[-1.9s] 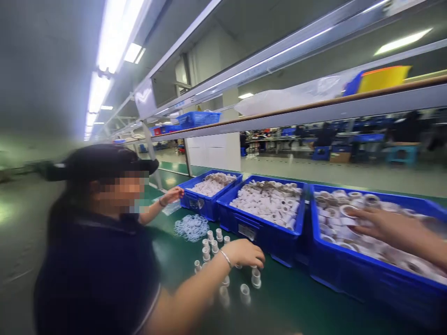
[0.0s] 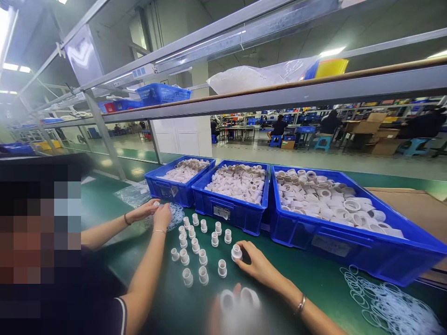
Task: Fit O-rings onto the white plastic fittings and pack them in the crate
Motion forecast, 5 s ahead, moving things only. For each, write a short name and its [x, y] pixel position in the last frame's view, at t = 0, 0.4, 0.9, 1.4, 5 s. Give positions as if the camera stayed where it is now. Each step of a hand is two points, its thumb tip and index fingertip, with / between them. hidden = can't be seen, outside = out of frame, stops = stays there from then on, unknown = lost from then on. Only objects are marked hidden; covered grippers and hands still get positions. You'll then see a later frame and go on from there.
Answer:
handful of white plastic collars: [239, 305] [250, 306] [271, 314] [242, 311] [239, 317]
white plastic fitting: [237, 253] [300, 271] [307, 273] stops
left hand: [166, 203]/[163, 206] [168, 210]/[166, 211] [171, 212]/[169, 215] [158, 203]/[160, 202] [224, 292]/[242, 285]
right hand: [237, 260]/[235, 252] [293, 277]/[290, 261] [294, 320]/[286, 308] [229, 237]/[225, 229] [257, 268]/[256, 261]

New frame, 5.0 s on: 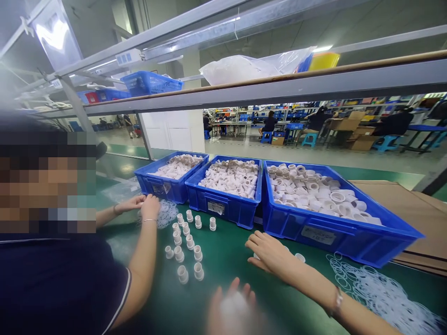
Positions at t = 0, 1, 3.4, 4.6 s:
white plastic fitting: [199, 271] [222, 269] [219, 227] [219, 227]
white plastic fitting: [183, 274] [183, 274] [183, 273] outside
left hand: [220, 286]/[237, 278] [197, 307]/[210, 293] [160, 306]/[171, 304] [268, 238]/[279, 246]
right hand: [251, 260]/[251, 254] [229, 280]/[222, 268] [183, 286]/[187, 282] outside

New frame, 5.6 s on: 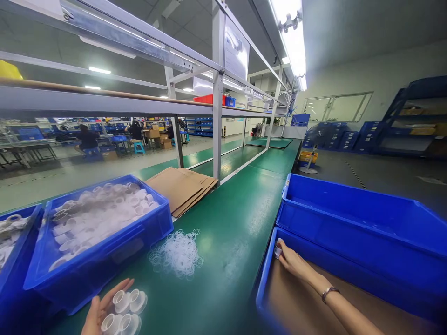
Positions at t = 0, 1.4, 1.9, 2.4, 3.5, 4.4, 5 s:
white plastic fitting: outside outside outside outside outside outside [204, 281]
right hand: [281, 253]/[276, 246] [257, 243]/[257, 247] [285, 264]/[277, 261] [234, 256]/[231, 254] [280, 267]/[281, 277] [198, 306]/[190, 309] [207, 291]/[209, 291]

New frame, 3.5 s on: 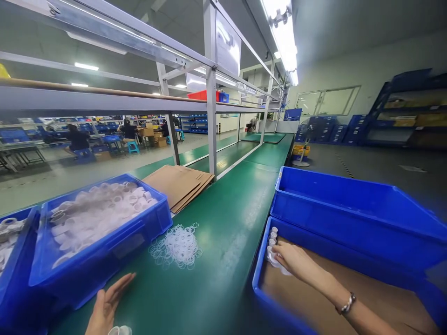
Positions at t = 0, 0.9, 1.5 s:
white plastic fitting: [121, 331] [121, 331] [203, 270]
right hand: [274, 251]/[275, 260] [200, 290]/[193, 292] [207, 276]/[209, 276]

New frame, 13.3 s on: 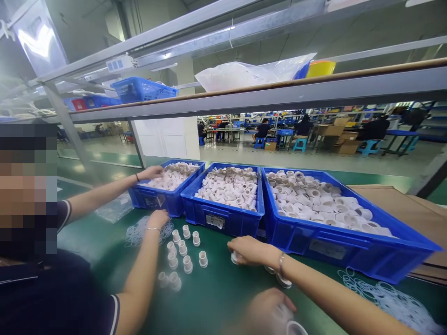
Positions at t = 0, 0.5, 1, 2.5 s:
handful of white plastic collars: [288, 322] [258, 305] hidden [211, 313]
white plastic fitting: [237, 257] [262, 266] hidden hidden
white plastic fitting: [203, 259] [203, 259] [203, 259] [203, 246]
left hand: [283, 285]/[293, 306] [251, 274]/[263, 279] unknown
right hand: [239, 259]/[233, 255] [271, 320]/[258, 302] [210, 255]/[213, 251] [205, 251]/[202, 243]

